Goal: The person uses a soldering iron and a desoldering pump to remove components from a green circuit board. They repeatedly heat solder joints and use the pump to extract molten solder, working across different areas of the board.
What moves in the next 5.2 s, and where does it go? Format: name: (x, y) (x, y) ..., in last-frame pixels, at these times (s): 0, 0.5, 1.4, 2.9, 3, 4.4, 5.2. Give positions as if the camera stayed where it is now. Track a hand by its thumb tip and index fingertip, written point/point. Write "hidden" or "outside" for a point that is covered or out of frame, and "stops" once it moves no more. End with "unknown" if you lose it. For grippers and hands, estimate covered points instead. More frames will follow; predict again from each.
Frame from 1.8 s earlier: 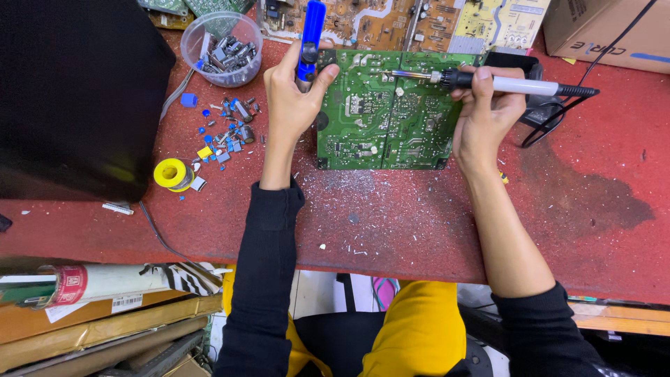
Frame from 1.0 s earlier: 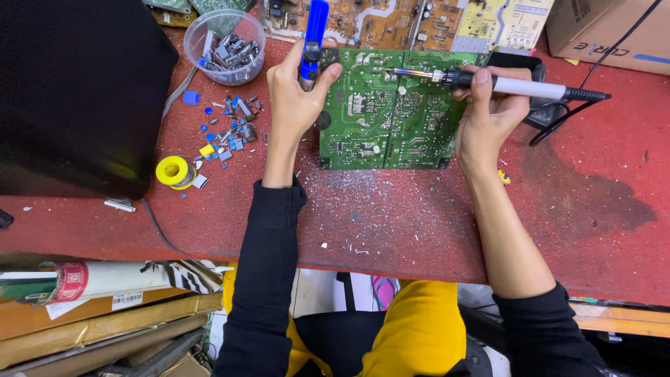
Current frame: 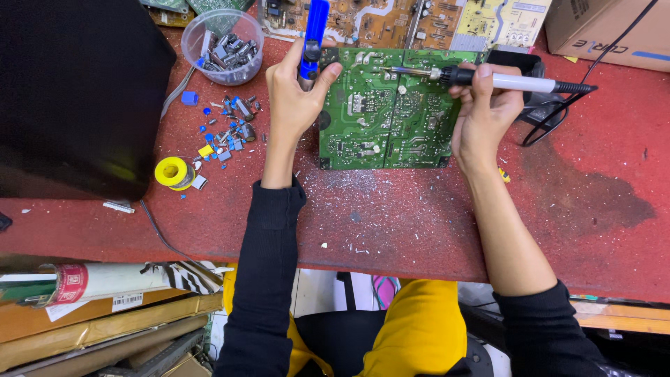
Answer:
green circuit board: (389, 109) (389, 109) (390, 109) (390, 110) (389, 110) (375, 115) (374, 123)
white and black soldering iron: (492, 81) (491, 79) (491, 77) (496, 82) (496, 82) (530, 76) (529, 89)
blue and silver desoldering pump: (312, 49) (312, 49) (312, 49) (311, 50) (311, 50) (291, 86) (303, 157)
left hand: (340, 61)/(332, 50) (340, 62)/(332, 49) (340, 63)/(332, 50) (338, 64)/(330, 48) (338, 64)/(330, 48) (312, 72)/(308, 65) (333, 165)/(311, 130)
right hand: (485, 67)/(486, 71) (485, 67)/(485, 70) (484, 66)/(485, 69) (485, 70)/(490, 72) (484, 69)/(490, 71) (520, 58)/(521, 63) (511, 73)/(513, 77)

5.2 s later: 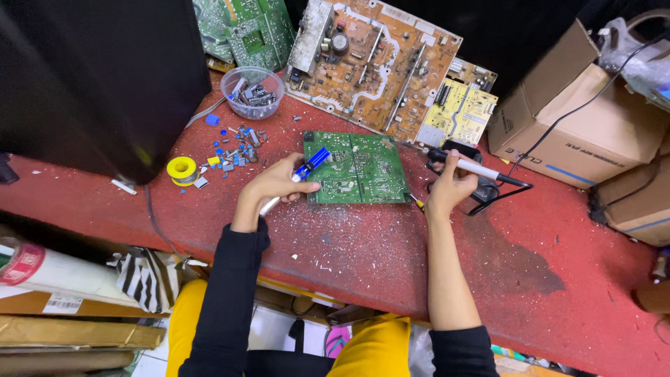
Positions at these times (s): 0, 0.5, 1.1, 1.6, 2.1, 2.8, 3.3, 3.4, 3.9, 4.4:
green circuit board: (356, 168) (353, 180) stops
white and black soldering iron: (468, 164) (460, 180) (447, 186) (448, 204) (439, 202) (435, 202) (435, 202) (435, 202) (433, 179) (407, 148)
blue and silver desoldering pump: (295, 179) (288, 180) (234, 175) (288, 137) (283, 143) stops
left hand: (319, 189)/(306, 162) (310, 191)/(309, 162) (232, 149)/(245, 147) (286, 129)/(290, 123) (278, 132)/(280, 128) (280, 135)/(283, 132) (279, 136)/(282, 132) (279, 136)/(282, 132) (278, 135)/(281, 132) (277, 135)/(278, 136)
right hand: (456, 151)/(458, 155) (448, 165)/(449, 168) (438, 176)/(438, 177) (442, 192)/(437, 192) (429, 191)/(425, 193) (426, 190)/(421, 193) (424, 190)/(420, 193) (424, 190)/(421, 193) (410, 175)/(410, 175) (384, 157)/(394, 145)

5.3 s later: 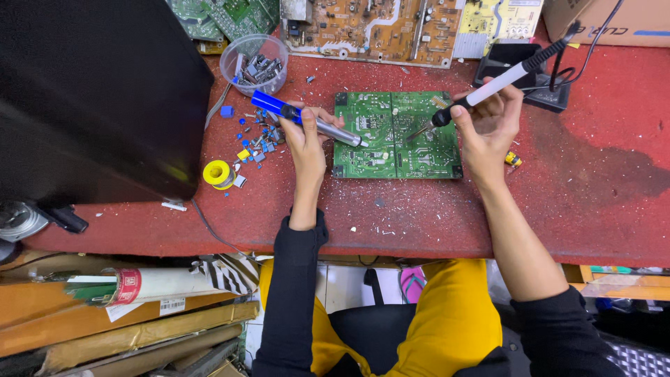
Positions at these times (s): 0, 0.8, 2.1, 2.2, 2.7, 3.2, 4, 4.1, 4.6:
right hand: (456, 106)/(490, 79) (461, 105)/(472, 74) (465, 102)/(481, 87) (463, 102)/(478, 83) (457, 106)/(472, 91) (453, 111)/(468, 91) (445, 110)/(461, 92) (449, 109)/(463, 89) (462, 102)/(479, 88)

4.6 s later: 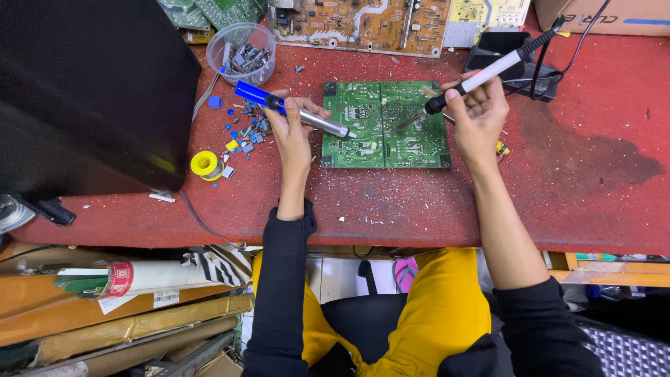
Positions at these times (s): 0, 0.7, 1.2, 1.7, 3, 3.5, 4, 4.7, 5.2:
white and black soldering iron: (474, 81) (473, 82) (472, 83) (470, 83) (438, 66) (451, 69) stops
right hand: (448, 90)/(464, 75) (452, 88)/(463, 82) (452, 87)/(463, 81) (451, 89)/(462, 81) (417, 79)/(432, 66) (425, 86)/(430, 72) (422, 83)/(427, 73) (430, 77)/(431, 68) (426, 78)/(429, 71)

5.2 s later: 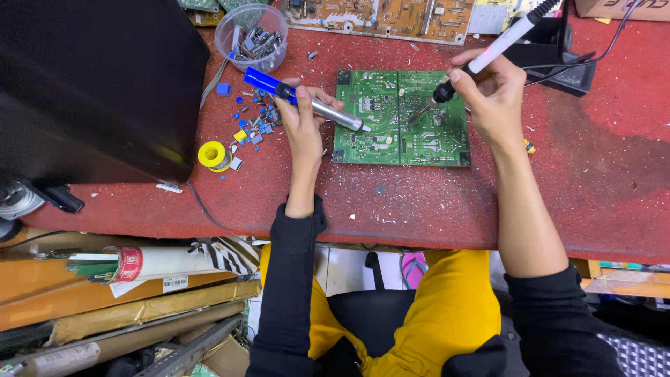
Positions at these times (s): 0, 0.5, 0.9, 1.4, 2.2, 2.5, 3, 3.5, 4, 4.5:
white and black soldering iron: (479, 62) (481, 62) (471, 60) (481, 55) (478, 57) (474, 55) (472, 60) (467, 54) (475, 47) (481, 48)
right hand: (452, 70)/(455, 62) (453, 71)/(456, 63) (447, 72)/(477, 34) (463, 62)/(480, 37) (460, 65)/(478, 39) (456, 68)/(468, 37) (442, 81)/(460, 54) (447, 75)/(467, 41) (451, 74)/(465, 41) (443, 77)/(459, 51)

